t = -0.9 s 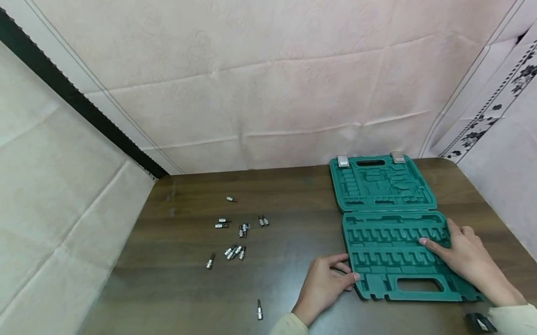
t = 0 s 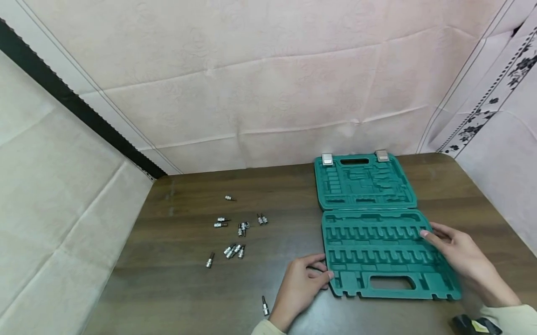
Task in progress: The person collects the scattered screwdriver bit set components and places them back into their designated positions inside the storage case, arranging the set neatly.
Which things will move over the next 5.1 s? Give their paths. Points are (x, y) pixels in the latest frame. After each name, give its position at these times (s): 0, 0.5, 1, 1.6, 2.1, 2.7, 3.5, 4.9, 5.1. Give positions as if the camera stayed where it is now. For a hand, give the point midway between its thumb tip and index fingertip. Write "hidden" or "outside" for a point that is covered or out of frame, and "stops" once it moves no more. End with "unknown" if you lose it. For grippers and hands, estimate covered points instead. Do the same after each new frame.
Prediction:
green plastic tool case: (373, 221) (361, 223) (356, 224) (349, 228) (341, 228) (331, 226) (317, 221) stops
left hand: (329, 264) (315, 267) (306, 270) (298, 274) (290, 276) (280, 277) (269, 270) (268, 273) (269, 290)
right hand: (427, 224) (417, 228) (409, 234) (401, 238) (393, 239) (381, 235) (365, 226) (369, 240) (369, 239)

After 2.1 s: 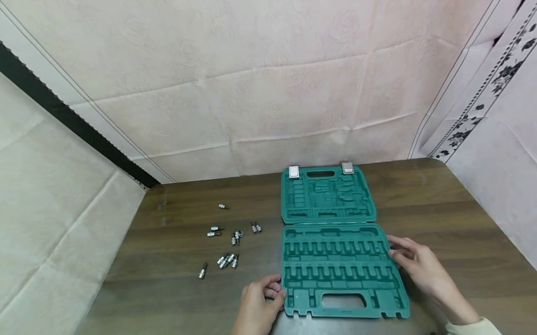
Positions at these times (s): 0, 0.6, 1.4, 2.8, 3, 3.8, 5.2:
green plastic tool case: (333, 234) (323, 233) (309, 228) stops
chrome bit socket with dark tip: (257, 318) (257, 318) (257, 318) (257, 318) (262, 320) (253, 308) (253, 300)
left hand: (283, 285) (273, 285) (262, 278) (261, 282) (262, 299) (257, 313) (254, 304)
right hand: (386, 245) (373, 241) (358, 232) (362, 246) stops

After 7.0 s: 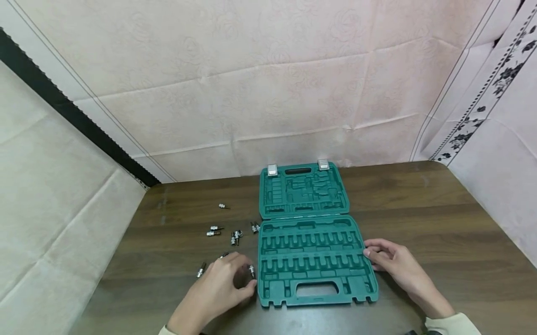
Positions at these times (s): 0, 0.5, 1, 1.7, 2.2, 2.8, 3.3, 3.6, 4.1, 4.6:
chrome bit socket with dark tip: (252, 272) (258, 250) (267, 241) (273, 241) stops
left hand: (252, 274) (259, 253) (269, 243) (273, 242) (273, 243) (272, 244) (245, 230) (230, 243) (230, 259) (227, 261)

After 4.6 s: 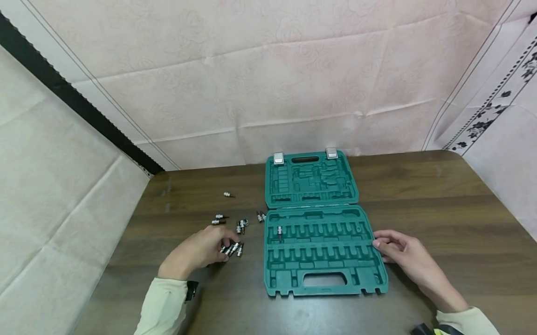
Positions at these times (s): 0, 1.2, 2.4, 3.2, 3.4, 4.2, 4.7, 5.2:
chrome bit socket with dark tip: (235, 247) (241, 234) (258, 223) (277, 225) (280, 227) (288, 231) stops
left hand: (232, 252) (239, 238) (257, 227) (276, 230) (279, 230) (288, 233) stops

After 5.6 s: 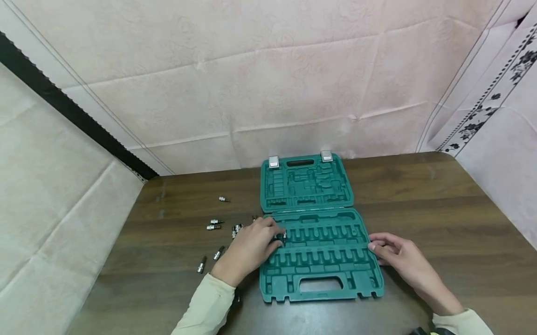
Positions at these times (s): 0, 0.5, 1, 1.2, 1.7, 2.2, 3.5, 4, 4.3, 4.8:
chrome bit socket with dark tip: hidden hidden (234, 234) (234, 234) (233, 234) (233, 235) (226, 233) (226, 231) (231, 232) (245, 231)
left hand: (281, 238) (264, 224) (240, 217) (235, 220) (235, 231) (232, 236) (226, 237) (226, 236) (230, 236) (246, 235)

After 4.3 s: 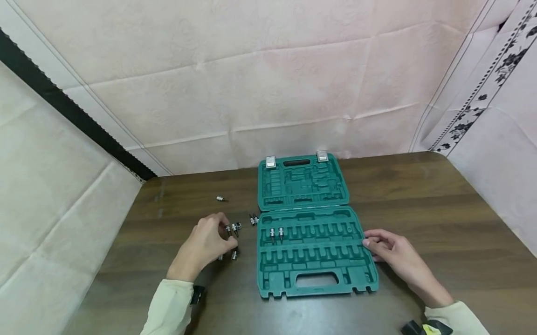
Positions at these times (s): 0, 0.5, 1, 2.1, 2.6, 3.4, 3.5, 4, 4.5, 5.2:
chrome bit socket with dark tip: (229, 230) (242, 228) (258, 234) (289, 249) (295, 253) stops
left hand: (228, 234) (243, 232) (258, 237) (288, 252) (295, 255) (297, 258) (296, 259) (297, 261) (297, 260) (296, 257)

